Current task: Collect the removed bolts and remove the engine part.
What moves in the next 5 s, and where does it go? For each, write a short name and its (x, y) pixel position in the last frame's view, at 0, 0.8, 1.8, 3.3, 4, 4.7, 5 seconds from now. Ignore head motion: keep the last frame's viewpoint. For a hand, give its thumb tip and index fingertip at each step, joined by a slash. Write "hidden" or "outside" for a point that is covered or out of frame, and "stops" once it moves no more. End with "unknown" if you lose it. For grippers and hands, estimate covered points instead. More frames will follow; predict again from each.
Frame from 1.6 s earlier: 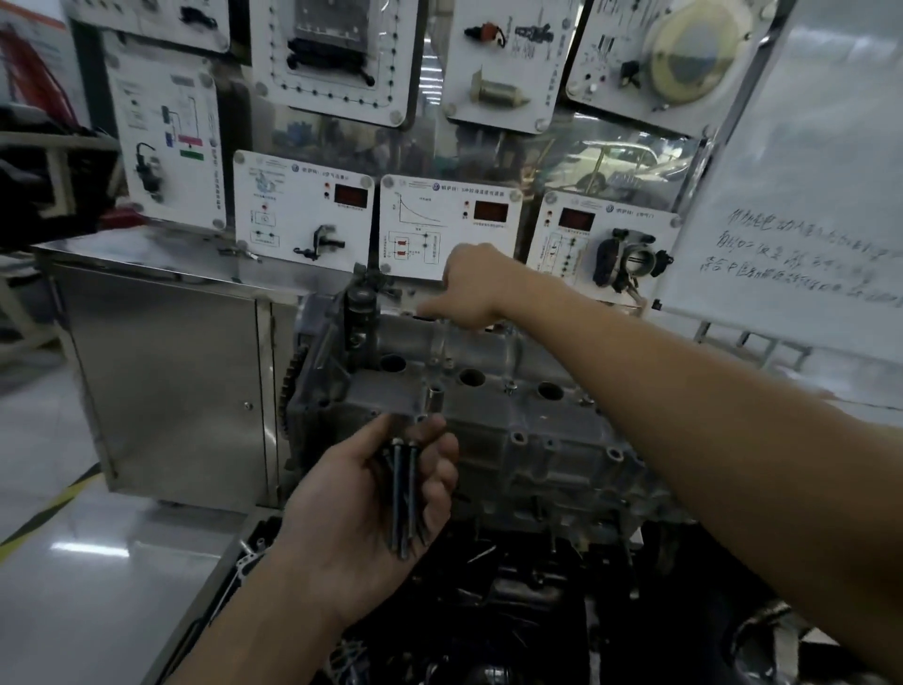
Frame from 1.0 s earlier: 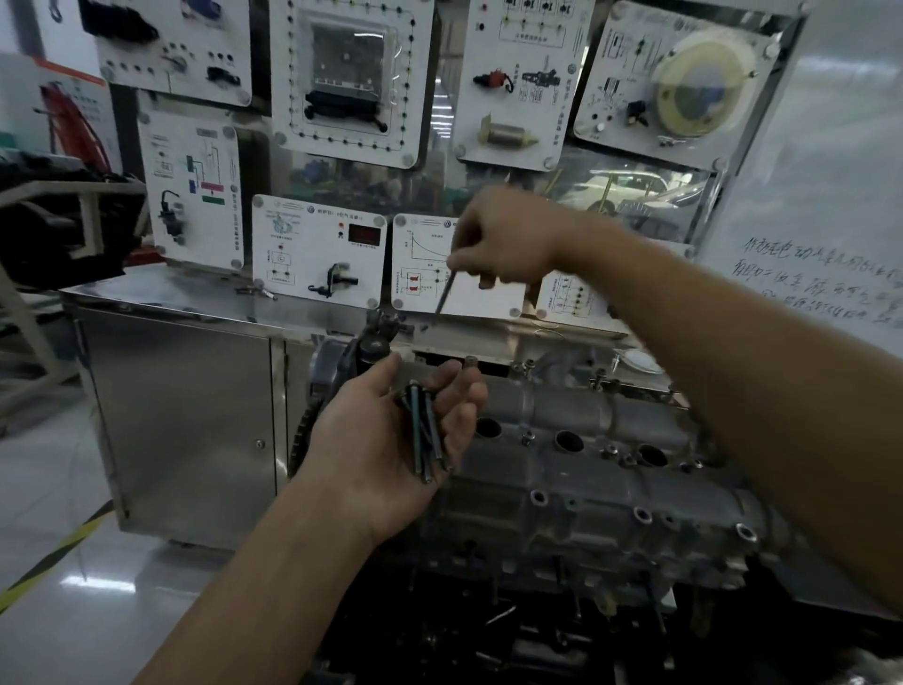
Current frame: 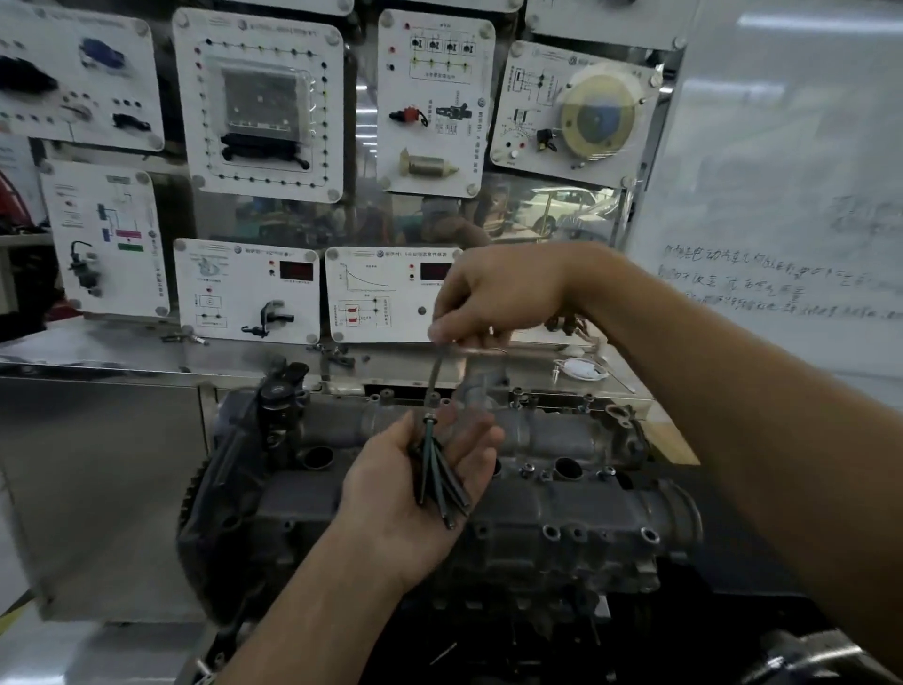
bunch of long dark bolts: (437, 469) (491, 445) (505, 438) (412, 438) (419, 439) (508, 441) (511, 443)
left hand: (419, 407)/(472, 404) (482, 398)/(505, 396) (492, 386)/(527, 384) (392, 393)/(435, 382) (386, 396)/(436, 389) (486, 396)/(523, 396) (483, 390)/(526, 400)
right hand: (425, 337)/(452, 351) (512, 370)/(531, 382) (573, 334)/(582, 344) (401, 371)/(416, 384) (403, 378)/(403, 392) (617, 436)/(621, 442) (601, 467)/(614, 454)

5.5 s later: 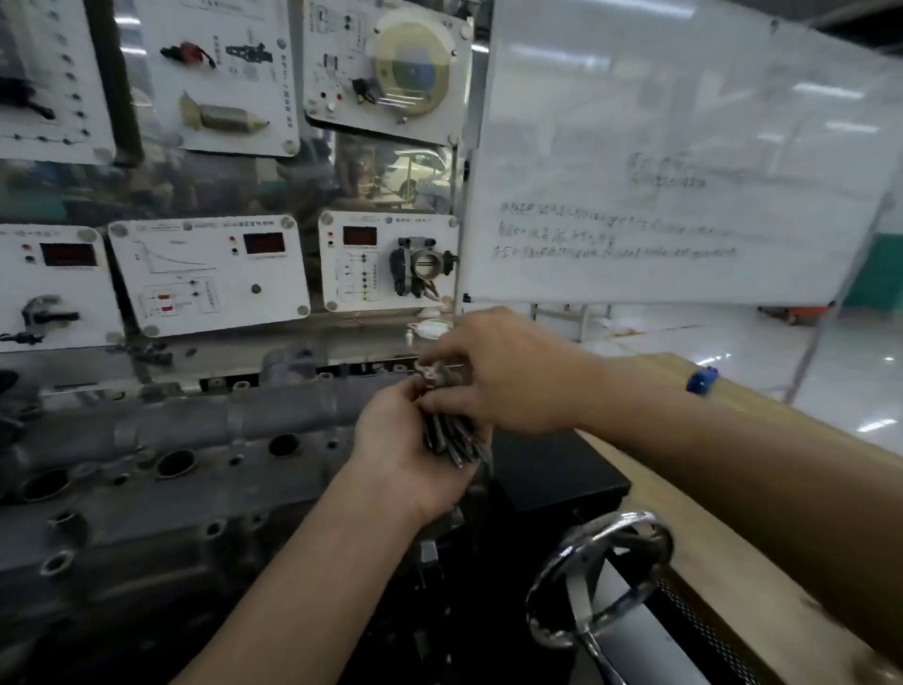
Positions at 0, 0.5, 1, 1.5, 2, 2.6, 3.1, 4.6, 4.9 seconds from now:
bunch of long dark bolts: (450, 424) (785, 537) (709, 513) (716, 530) (796, 554) hidden hidden (795, 568) (795, 568)
gray metal engine valve cover: (158, 490) (158, 490) (158, 490) (158, 490) (158, 490) (158, 490) (218, 471) (611, 315) (671, 369)
left hand: (438, 373)/(463, 357) (839, 493)/(847, 513) (821, 549)/(796, 510) (837, 544)/(802, 515) (859, 569)/(812, 537) (210, 461)/(185, 463) outside (472, 239)/(430, 242) (541, 306)/(523, 298)
right hand: (411, 386)/(412, 376) (883, 448)/(896, 504) (805, 498)/(815, 522) (810, 489)/(824, 516) (795, 500)/(797, 514) (488, 365)/(497, 383) (403, 365)/(436, 377) (736, 296)/(751, 321) (779, 355)/(798, 372)

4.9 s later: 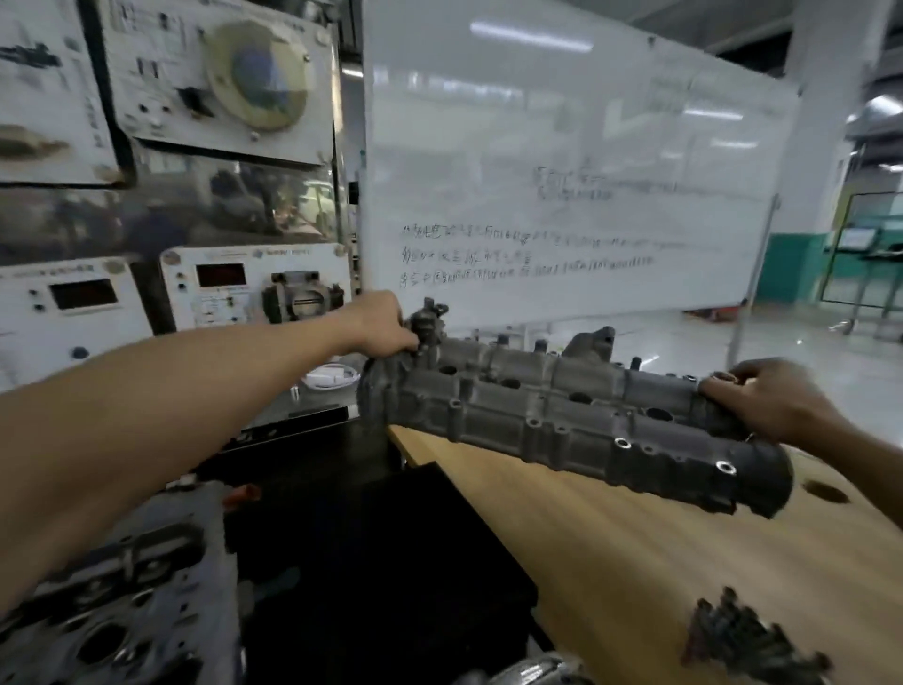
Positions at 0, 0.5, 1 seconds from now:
gray metal engine valve cover: (564, 417) (586, 460) (594, 476)
left hand: (416, 344)/(385, 339) (464, 390)/(444, 386) (473, 413)/(446, 412)
right hand: (692, 377)/(715, 395) (698, 445)/(720, 457) (698, 453)/(721, 460)

